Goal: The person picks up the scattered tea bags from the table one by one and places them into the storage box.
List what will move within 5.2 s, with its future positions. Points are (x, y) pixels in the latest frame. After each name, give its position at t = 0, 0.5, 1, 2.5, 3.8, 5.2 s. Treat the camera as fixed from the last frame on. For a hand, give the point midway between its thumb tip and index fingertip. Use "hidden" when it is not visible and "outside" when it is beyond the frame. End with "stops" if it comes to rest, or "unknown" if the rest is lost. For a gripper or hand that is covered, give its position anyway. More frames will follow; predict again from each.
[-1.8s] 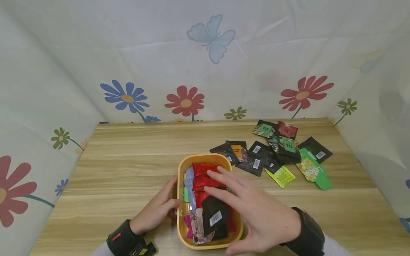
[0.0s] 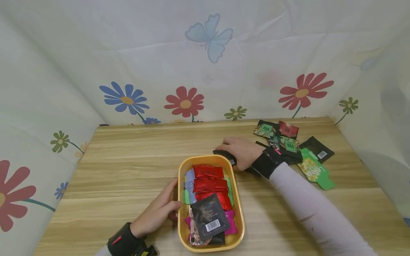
black tea bag with barcode: (225, 156) (233, 151) (228, 154) (222, 153) (215, 175) (215, 175)
right hand: (225, 159) (233, 151) (231, 147) (228, 154) (241, 155) (231, 154)

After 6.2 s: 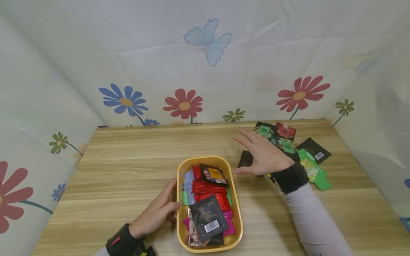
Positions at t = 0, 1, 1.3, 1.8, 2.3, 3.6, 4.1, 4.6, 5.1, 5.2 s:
black tea bag with barcode: (245, 160) (252, 164) (251, 164) (240, 158) (207, 167) (190, 185) stops
black tea bag with barcode: hidden (256, 152) (256, 152) (256, 152) (256, 152) (260, 161) stops
right hand: (238, 153) (252, 163) (252, 163) (239, 160) (209, 168) (261, 162) stops

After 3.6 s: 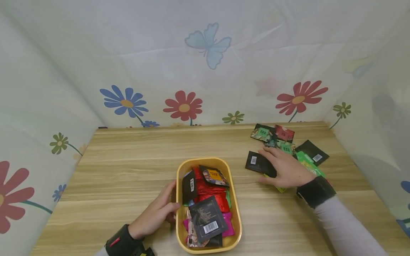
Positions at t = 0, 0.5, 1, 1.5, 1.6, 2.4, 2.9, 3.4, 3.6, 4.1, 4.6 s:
black tea bag with barcode: (259, 163) (258, 163) (257, 165) (257, 164) (257, 164) (245, 153) (217, 160) (212, 171) stops
right hand: (260, 164) (259, 163) (257, 163) (258, 161) (257, 162) (247, 152) (216, 159) (223, 168) (244, 163) (275, 173) (283, 179)

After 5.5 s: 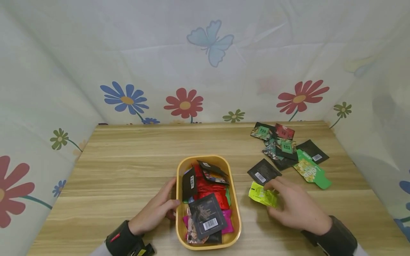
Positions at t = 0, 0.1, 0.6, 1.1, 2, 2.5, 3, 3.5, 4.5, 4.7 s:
yellow-green tea bag: (263, 194) (259, 192) (221, 160) (211, 163) stops
black tea bag with barcode: (264, 173) (264, 173) hidden hidden (262, 174) (262, 173) (259, 175) (251, 178) (209, 209) (209, 209)
right hand: (267, 197) (263, 194) (228, 164) (222, 161) (261, 170) (264, 170) (262, 171) (248, 175) (231, 194) (251, 173)

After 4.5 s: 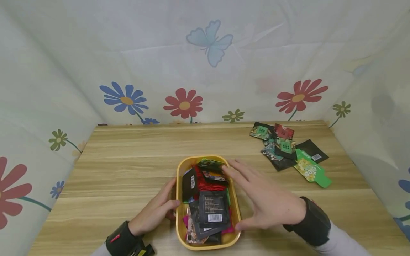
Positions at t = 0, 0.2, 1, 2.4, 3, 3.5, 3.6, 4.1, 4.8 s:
black tea bag with green label: (285, 148) (285, 148) (284, 147) (278, 148) (236, 184) (221, 207) (221, 208) (213, 211) (213, 211)
right hand: (231, 194) (251, 172) (279, 146) (274, 149) (231, 183) (214, 205) (213, 206) (236, 181) (269, 150)

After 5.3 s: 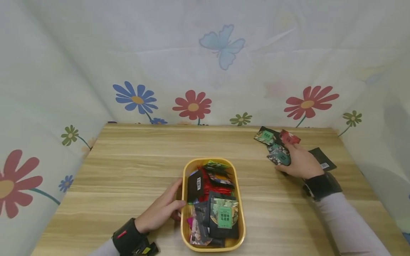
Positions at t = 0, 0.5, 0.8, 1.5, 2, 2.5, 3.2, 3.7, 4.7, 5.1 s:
black tea bag with teal label: (279, 155) (275, 156) (255, 168) (229, 211) (218, 223) stops
black tea bag with orange label: hidden hidden (288, 162) (288, 162) (288, 162) (281, 161) (280, 163) (274, 165) (227, 197) (220, 207)
flat green tea carton: (318, 175) (318, 175) (318, 175) (318, 175) (318, 175) (318, 175) (327, 181) (320, 174) (314, 173) (314, 173)
right hand: (280, 154) (276, 156) (254, 167) (226, 211) (250, 169) (280, 160) (280, 163) (274, 164) (226, 199) (223, 202)

